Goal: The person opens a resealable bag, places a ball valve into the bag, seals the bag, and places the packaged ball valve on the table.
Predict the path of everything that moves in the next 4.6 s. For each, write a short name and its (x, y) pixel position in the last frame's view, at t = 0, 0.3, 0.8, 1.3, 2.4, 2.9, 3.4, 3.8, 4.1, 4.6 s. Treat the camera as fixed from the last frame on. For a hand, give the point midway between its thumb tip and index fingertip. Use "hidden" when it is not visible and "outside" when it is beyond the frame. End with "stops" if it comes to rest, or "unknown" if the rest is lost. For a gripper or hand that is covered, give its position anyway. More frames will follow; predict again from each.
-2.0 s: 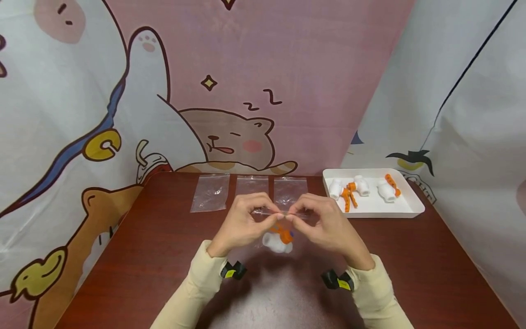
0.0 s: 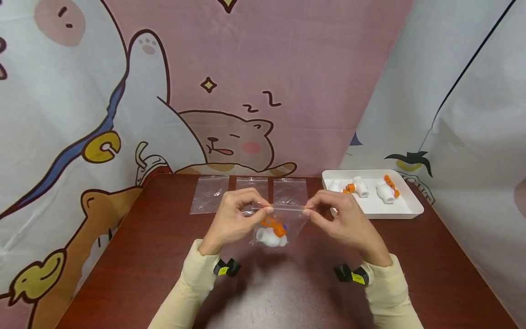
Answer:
clear zip bag containing a ball valve: (275, 228) (277, 228) (284, 225) (278, 222) (269, 230) (275, 233) (272, 230) (271, 228) (270, 227) (276, 228)
left hand: (278, 212) (278, 212) (275, 207) (272, 203) (280, 208) (282, 210) (275, 206) (269, 206) (266, 206) (265, 206)
right hand: (311, 214) (314, 214) (318, 212) (316, 211) (282, 212) (290, 215) (297, 215) (304, 217) (309, 217) (309, 212)

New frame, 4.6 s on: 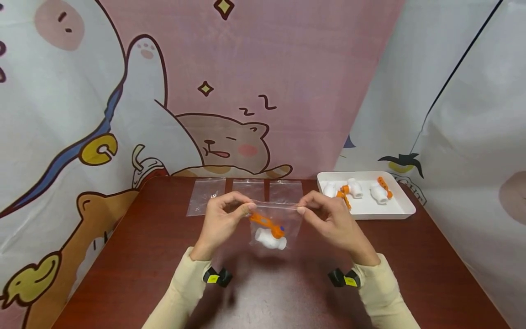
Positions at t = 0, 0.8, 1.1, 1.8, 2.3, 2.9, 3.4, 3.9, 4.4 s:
clear zip bag containing a ball valve: (272, 228) (282, 225) (279, 227) (252, 226) (231, 240) (215, 259) (215, 271) stops
left hand: (261, 207) (272, 217) (270, 219) (244, 214) (224, 227) (210, 246) (211, 259) (208, 261) (202, 228)
right hand: (304, 212) (310, 203) (309, 205) (326, 201) (349, 210) (352, 216) stops

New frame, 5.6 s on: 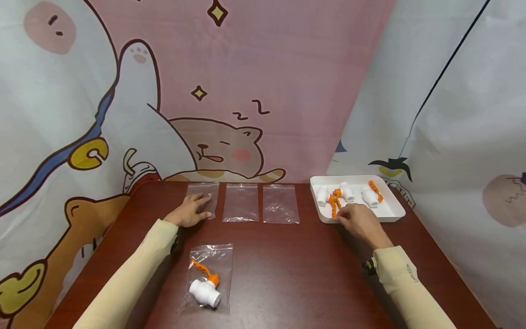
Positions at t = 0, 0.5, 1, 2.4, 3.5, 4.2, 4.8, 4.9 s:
clear resealable plastic bag: (200, 201) (198, 210) (196, 212) (199, 211) (202, 208) (210, 204) (226, 207) (230, 208)
left hand: (215, 206) (212, 217) (206, 206) (197, 194) (198, 185) (203, 179) (223, 181) (226, 182)

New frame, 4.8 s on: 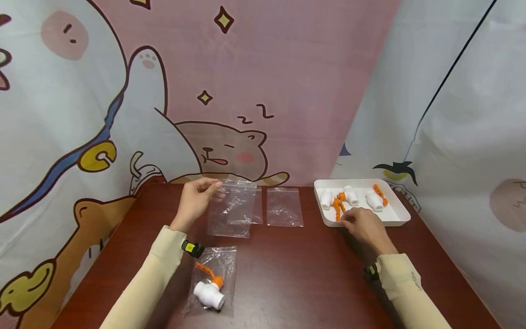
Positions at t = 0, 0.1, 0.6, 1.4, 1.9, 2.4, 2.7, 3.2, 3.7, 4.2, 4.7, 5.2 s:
clear resealable plastic bag: (230, 209) (234, 210) (252, 217) (277, 235) (280, 242) (281, 239) (281, 232) (286, 224) (286, 234) (284, 236) (275, 241) (274, 243)
left hand: (228, 183) (231, 185) (250, 192) (280, 210) (287, 218) (274, 210) (281, 223) (289, 229) (284, 229) (277, 231) (260, 238) (264, 229)
right hand: (348, 224) (348, 224) (346, 223) (309, 211) (294, 227) (296, 227) (290, 229) (285, 240) (282, 236) (287, 237) (303, 242) (296, 240)

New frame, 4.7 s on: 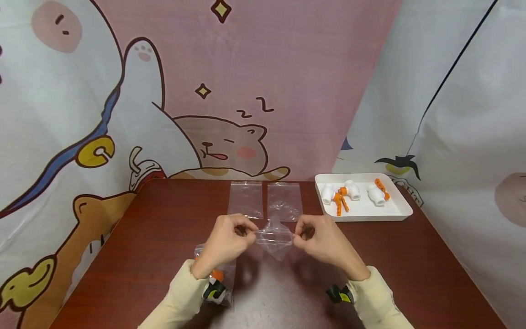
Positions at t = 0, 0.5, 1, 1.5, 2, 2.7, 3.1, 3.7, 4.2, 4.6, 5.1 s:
clear resealable plastic bag: (275, 238) (274, 240) (273, 241) (273, 243) (267, 242) (262, 242) (260, 242) (258, 240) stops
left hand: (260, 234) (264, 226) (270, 222) (274, 224) (270, 220) (266, 216) (263, 214) (262, 212) stops
right hand: (303, 239) (296, 237) (296, 231) (296, 232) (290, 233) (295, 217) (313, 201) (331, 188) (336, 187) (334, 194) (334, 195)

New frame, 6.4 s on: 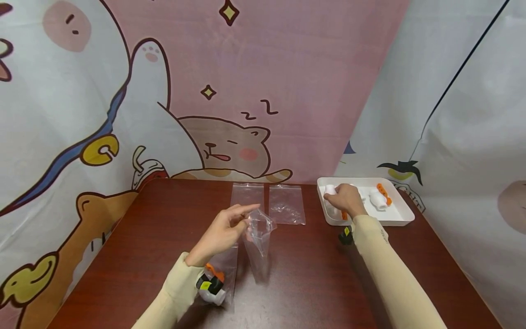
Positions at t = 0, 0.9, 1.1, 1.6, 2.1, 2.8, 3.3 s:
white ball valve with orange handle: (331, 194) (334, 193) (335, 191) (332, 189) (323, 190) (294, 206) (278, 219)
right hand: (337, 197) (342, 192) (342, 189) (341, 186) (330, 189) (299, 204) (283, 216)

